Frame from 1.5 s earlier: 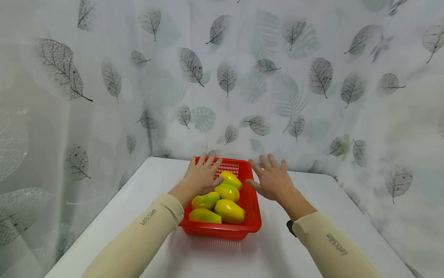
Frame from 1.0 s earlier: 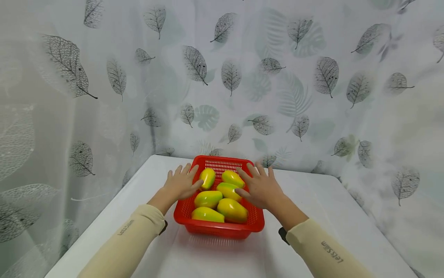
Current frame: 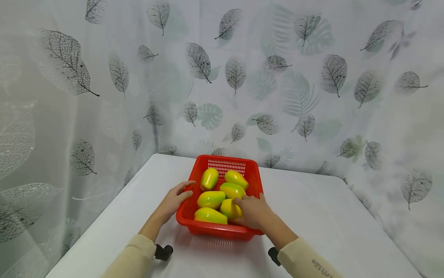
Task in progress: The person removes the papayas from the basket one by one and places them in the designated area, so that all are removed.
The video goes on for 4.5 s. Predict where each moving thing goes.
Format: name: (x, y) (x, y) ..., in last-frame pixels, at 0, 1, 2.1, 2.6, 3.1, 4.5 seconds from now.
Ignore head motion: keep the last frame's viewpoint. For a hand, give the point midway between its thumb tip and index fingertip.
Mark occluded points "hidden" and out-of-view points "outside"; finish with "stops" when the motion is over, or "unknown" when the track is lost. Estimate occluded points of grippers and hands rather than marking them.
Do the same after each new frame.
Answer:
yellow-green papaya: (232, 208) (234, 205) (278, 184) (274, 196) (275, 195) (278, 198)
right hand: (235, 214) (240, 206) (285, 189) (281, 202) (280, 201) (237, 182)

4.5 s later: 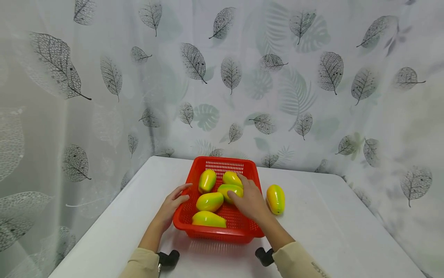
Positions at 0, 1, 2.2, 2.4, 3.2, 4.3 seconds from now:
yellow-green papaya: (209, 220) (209, 220) (208, 219) (208, 219) (208, 218) (215, 213)
right hand: (234, 184) (222, 202) (215, 218) (215, 220) (215, 222) (221, 214)

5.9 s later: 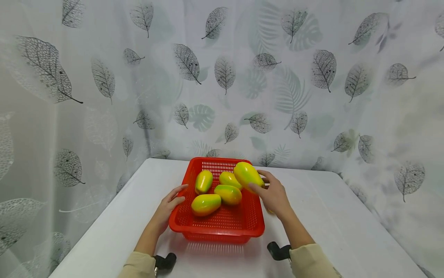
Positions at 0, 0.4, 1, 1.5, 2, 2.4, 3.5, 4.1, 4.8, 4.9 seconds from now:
yellow-green papaya: (248, 176) (261, 174) (281, 175) (292, 182) (296, 191) (295, 199) (296, 198) (300, 199) stops
right hand: (256, 177) (269, 175) (289, 178) (300, 185) (303, 195) (303, 201) (302, 199) (305, 194) (284, 178) (280, 175)

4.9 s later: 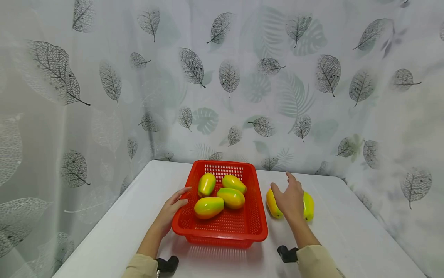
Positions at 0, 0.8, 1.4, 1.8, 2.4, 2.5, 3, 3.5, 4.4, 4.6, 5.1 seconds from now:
right hand: (283, 179) (261, 170) (248, 168) (242, 169) (238, 171) (238, 171) (230, 180) (217, 193) (216, 203) (216, 205) (214, 210)

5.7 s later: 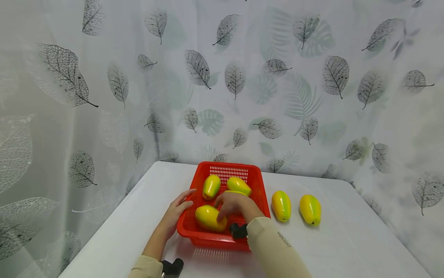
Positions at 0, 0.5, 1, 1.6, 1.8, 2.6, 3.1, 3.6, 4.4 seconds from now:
yellow-green papaya: (210, 218) (211, 219) (214, 214) (216, 204) (219, 203) (229, 190) (240, 182) (250, 178) (270, 178)
right hand: (217, 216) (216, 218) (219, 212) (219, 203) (223, 201) (234, 188) (246, 180) (256, 176) (278, 176)

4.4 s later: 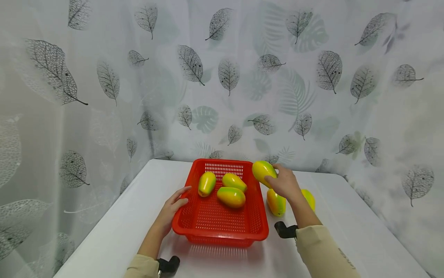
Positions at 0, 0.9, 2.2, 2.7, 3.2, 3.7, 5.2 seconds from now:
yellow-green papaya: (265, 174) (298, 177) (327, 194) (327, 200) (327, 206) (326, 207) (331, 207)
right hand: (273, 172) (306, 178) (337, 196) unknown

